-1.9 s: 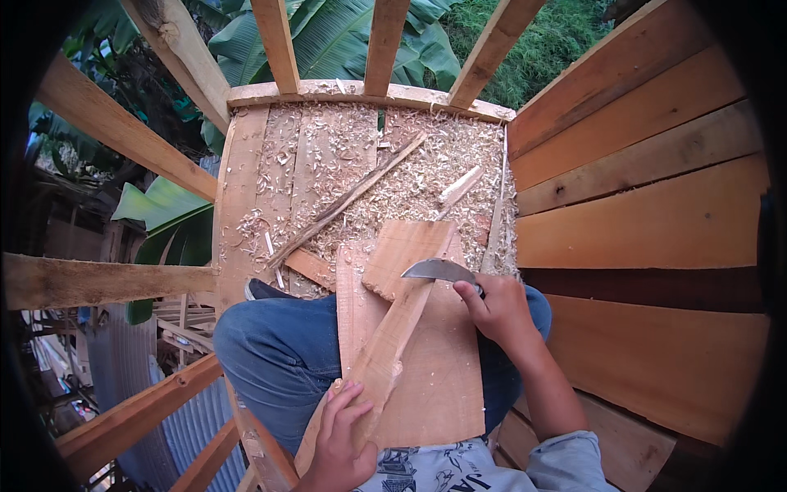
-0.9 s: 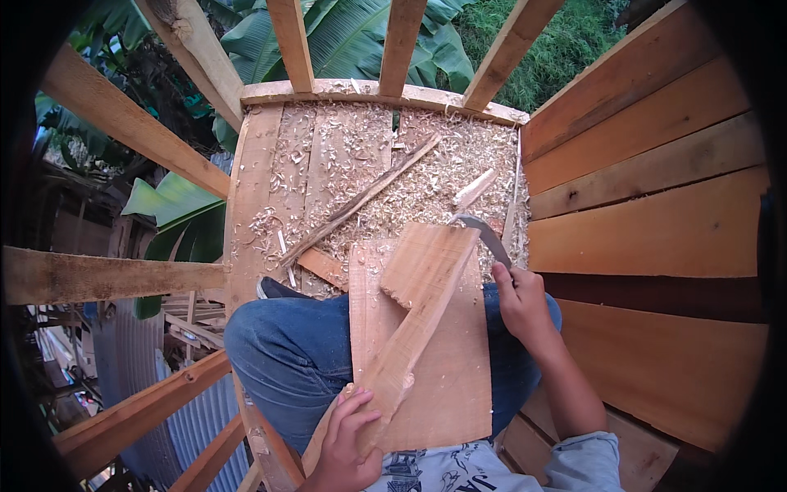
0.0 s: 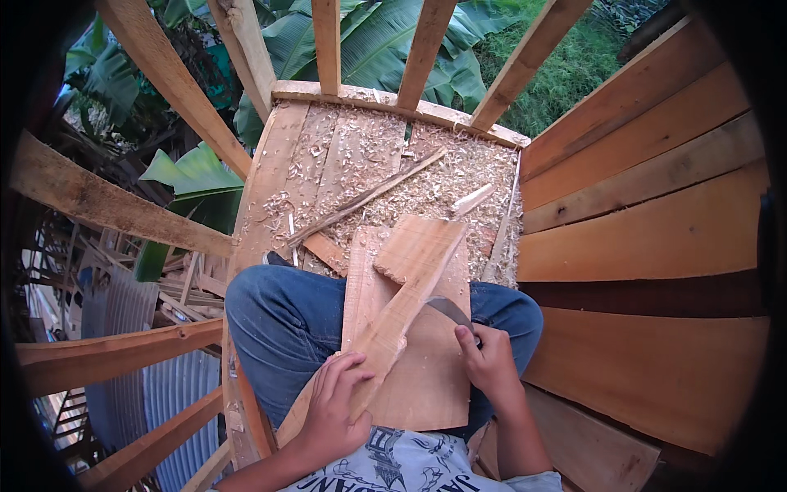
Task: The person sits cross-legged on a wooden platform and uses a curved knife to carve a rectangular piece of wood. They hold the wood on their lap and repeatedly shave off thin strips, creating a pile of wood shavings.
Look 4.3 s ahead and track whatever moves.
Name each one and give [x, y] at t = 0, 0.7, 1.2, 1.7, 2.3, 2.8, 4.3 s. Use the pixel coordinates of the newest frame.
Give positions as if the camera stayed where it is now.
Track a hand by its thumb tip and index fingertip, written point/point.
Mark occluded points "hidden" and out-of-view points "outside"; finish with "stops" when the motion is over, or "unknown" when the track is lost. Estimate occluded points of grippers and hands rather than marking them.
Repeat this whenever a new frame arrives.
curved knife: [457, 315] [435, 313] [425, 330] [459, 284] [439, 311] [425, 322] [447, 282]
right hand: [454, 327]/[462, 341] [431, 324]/[465, 330] [425, 344]/[455, 352] [458, 299]/[482, 311] [433, 322]/[468, 328] [426, 329]/[456, 335] [449, 293]/[476, 306]

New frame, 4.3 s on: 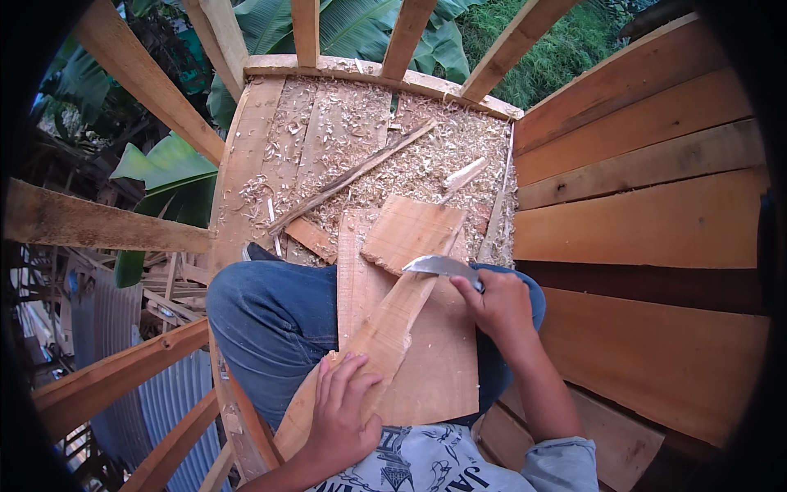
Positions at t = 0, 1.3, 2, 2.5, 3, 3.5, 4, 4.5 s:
curved knife: [449, 267] [423, 305] [460, 220] [442, 223] [470, 255] [486, 279] [394, 347] [391, 358]
notched wooden workpiece: [396, 310] [384, 303] [363, 310] [366, 314] [328, 320] [351, 330] [372, 322] [378, 322]
left hand: [371, 414]/[376, 379] [343, 415]/[351, 377] [328, 418]/[329, 382] [334, 415]/[335, 383] [305, 426]/[290, 386] [320, 429]/[319, 390] [336, 434]/[334, 401] [337, 438]/[335, 404]
right hand: [452, 279]/[479, 291] [422, 315]/[448, 323] [458, 235]/[475, 256] [437, 244]/[449, 242] [457, 292]/[474, 264] [471, 309]/[480, 311] [395, 363]/[439, 361] [399, 368]/[446, 367]

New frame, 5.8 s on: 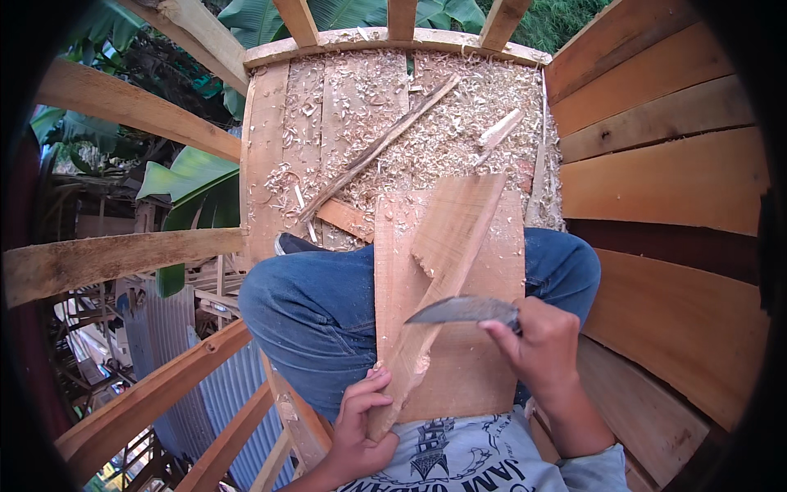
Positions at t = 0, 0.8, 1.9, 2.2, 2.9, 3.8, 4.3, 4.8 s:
curved knife: [475, 309] [508, 298] [466, 299] [529, 224] [553, 224] [554, 226] [577, 216] [488, 305]
left hand: [391, 428]/[388, 398] [394, 428]/[391, 398] [389, 420]/[386, 389] [390, 419]/[386, 390] [395, 422]/[392, 395] [391, 423]/[393, 396] [397, 423]/[397, 396] [402, 423]/[404, 393]
right hand: [478, 323]/[522, 327] [504, 317]/[537, 324] [465, 317]/[517, 318] [529, 240]/[555, 267] [555, 243]/[578, 267] [556, 244]/[576, 277] [574, 240]/[596, 268] [479, 321]/[535, 315]

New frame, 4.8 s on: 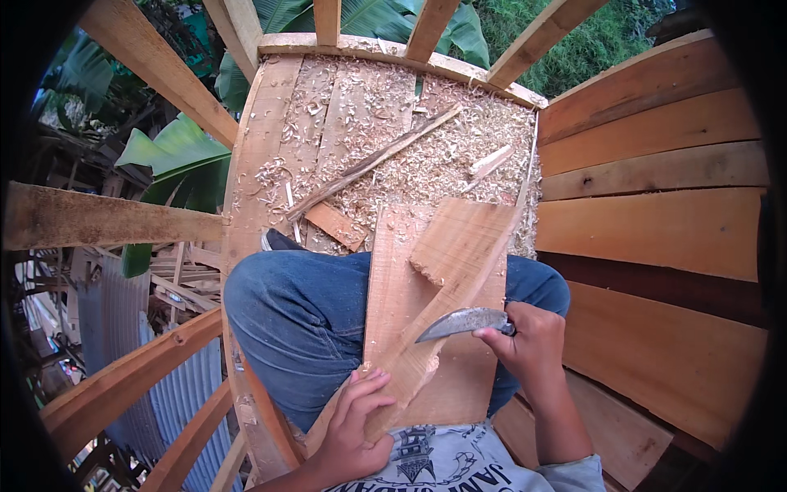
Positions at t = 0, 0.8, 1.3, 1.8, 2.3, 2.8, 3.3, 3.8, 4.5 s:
curved knife: [473, 320] [505, 265] [430, 317] [418, 324] [401, 322] [428, 298] [385, 346] [395, 321] [424, 283]
notched wooden workpiece: [432, 322] [425, 318] [399, 308] [383, 305] [381, 304] [383, 308] [383, 307] [385, 303] [387, 300]
left hand: [385, 430]/[392, 398] [372, 426]/[379, 397] [354, 426]/[360, 391] [353, 428]/[353, 390] [358, 428]/[347, 386] stops
right hand: [466, 334]/[514, 332] [502, 277]/[524, 297] [442, 311]/[475, 307] [422, 344]/[459, 333] [409, 344]/[435, 335] [426, 323]/[448, 323] [407, 341]/[428, 333] [411, 339]/[432, 337] [429, 305]/[446, 309]

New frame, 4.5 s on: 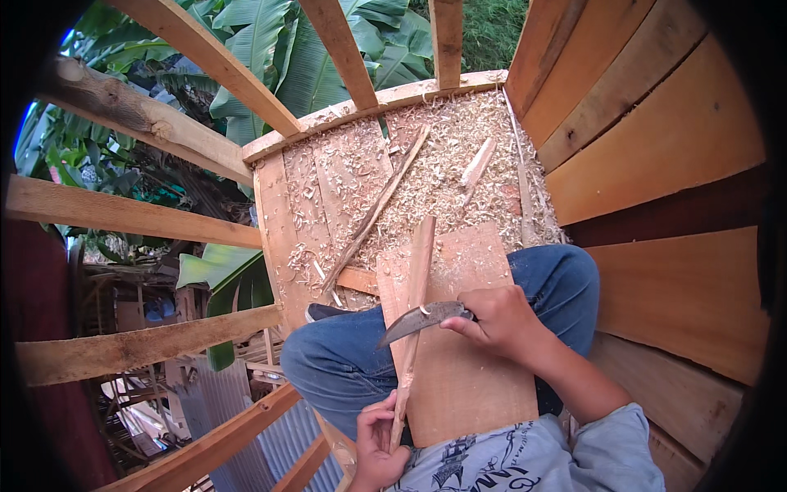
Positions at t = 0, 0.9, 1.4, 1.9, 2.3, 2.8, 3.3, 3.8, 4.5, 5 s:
curved knife: [432, 315] [433, 312] [444, 282] [415, 371] [431, 297] [413, 374] [427, 317] [436, 293] [417, 365] [414, 341]
right hand: [437, 333]/[463, 330] [437, 342]/[465, 335] [440, 324]/[467, 321] [435, 355]/[461, 341] [436, 313]/[466, 307] [433, 348]/[460, 333] [434, 336]/[461, 326] [441, 313]/[469, 305] [431, 352]/[457, 336] [425, 329]/[456, 326]

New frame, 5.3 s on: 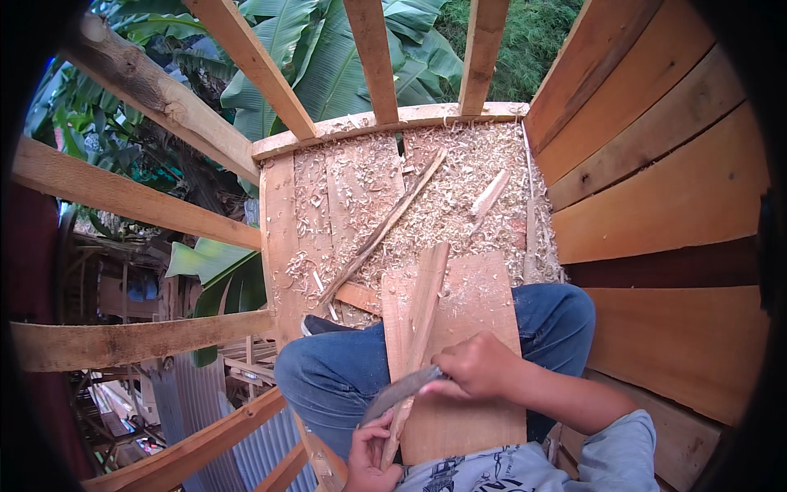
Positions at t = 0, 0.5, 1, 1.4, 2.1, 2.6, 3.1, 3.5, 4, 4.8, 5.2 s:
curved knife: [409, 385] [496, 247] [485, 212] [489, 228] [487, 297] [484, 319] [459, 356] [510, 321] [529, 289] [483, 323] [526, 272]
notched wooden workpiece: [414, 358] [419, 362] [418, 361] [420, 359] [430, 355] [436, 351] [437, 355] stops
left hand: [398, 460]/[388, 432] [407, 463]/[390, 436] [402, 464]/[394, 435] [405, 459]/[399, 422] [416, 460]/[410, 417] [413, 461]/[409, 420] [419, 459]/[413, 422] [422, 458]/[418, 421] stops
right hand: [433, 350]/[460, 347] [489, 271]/[495, 291] [483, 240]/[494, 254] [494, 258]/[500, 267] [485, 321]/[519, 323] [483, 320]/[522, 324] [459, 366]/[502, 357] [512, 331]/[547, 337] [521, 313]/[552, 319] [477, 334]/[517, 330] [515, 291]/[541, 302]

